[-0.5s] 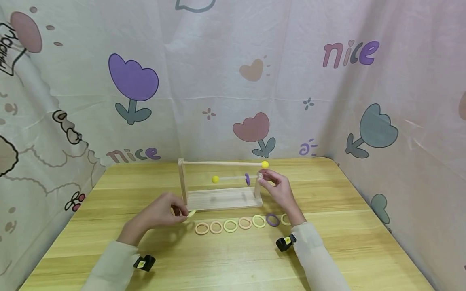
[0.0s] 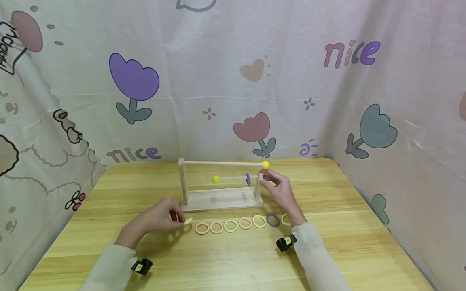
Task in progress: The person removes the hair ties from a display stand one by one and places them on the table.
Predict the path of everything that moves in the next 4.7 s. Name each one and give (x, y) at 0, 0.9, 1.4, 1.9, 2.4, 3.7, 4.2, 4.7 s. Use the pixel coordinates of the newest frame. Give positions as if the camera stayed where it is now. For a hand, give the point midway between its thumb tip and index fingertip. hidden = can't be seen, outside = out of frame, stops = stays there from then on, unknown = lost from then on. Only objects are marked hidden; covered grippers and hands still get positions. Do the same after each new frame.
left hand: (176, 228) (179, 235) (180, 235) (181, 231) (186, 226) (216, 208) (224, 203) (234, 196)

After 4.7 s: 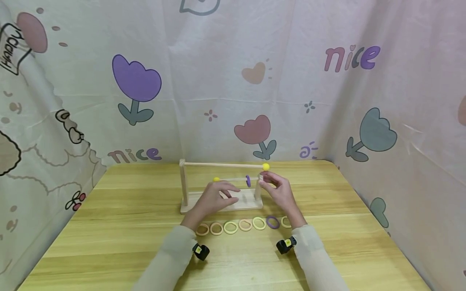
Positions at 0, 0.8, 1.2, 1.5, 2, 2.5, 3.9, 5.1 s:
purple hair tie: (248, 181) (248, 181) (248, 180) (248, 181) (248, 180) (247, 182) (237, 182) (228, 183)
left hand: (234, 198) (242, 191) (245, 187) (246, 186) (246, 185) (244, 184) (235, 185) (224, 186)

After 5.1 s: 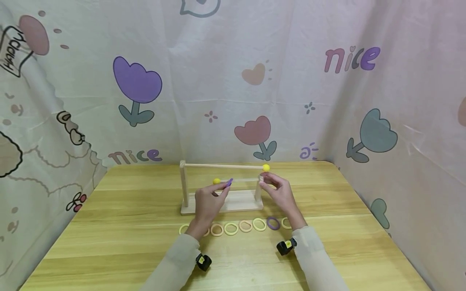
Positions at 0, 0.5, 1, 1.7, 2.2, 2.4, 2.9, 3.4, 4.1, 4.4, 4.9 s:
purple hair tie: (229, 184) (229, 183) (228, 182) (228, 182) (228, 182) (226, 182) (223, 183) (216, 181) (213, 181) (212, 181) (208, 183)
left hand: (224, 187) (224, 187) (223, 187) (223, 186) (224, 184) (221, 185) (213, 185) (209, 185) (206, 183) (205, 184) (199, 186)

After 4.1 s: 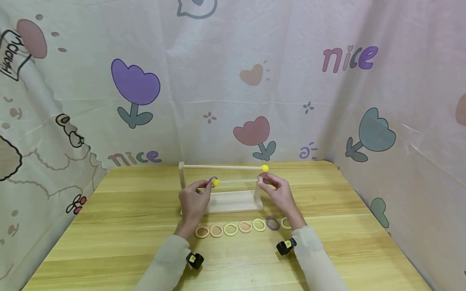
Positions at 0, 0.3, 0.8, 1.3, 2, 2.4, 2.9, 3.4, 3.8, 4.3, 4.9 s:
purple hair tie: (212, 182) (211, 182) (207, 184) (199, 186) (196, 194) (189, 199) (182, 204) (177, 212) (173, 221) (172, 226) (172, 230)
left hand: (205, 184) (204, 185) (198, 187) (192, 190) (189, 199) (181, 204) (175, 209) (170, 219) (167, 228) (166, 233) (166, 238)

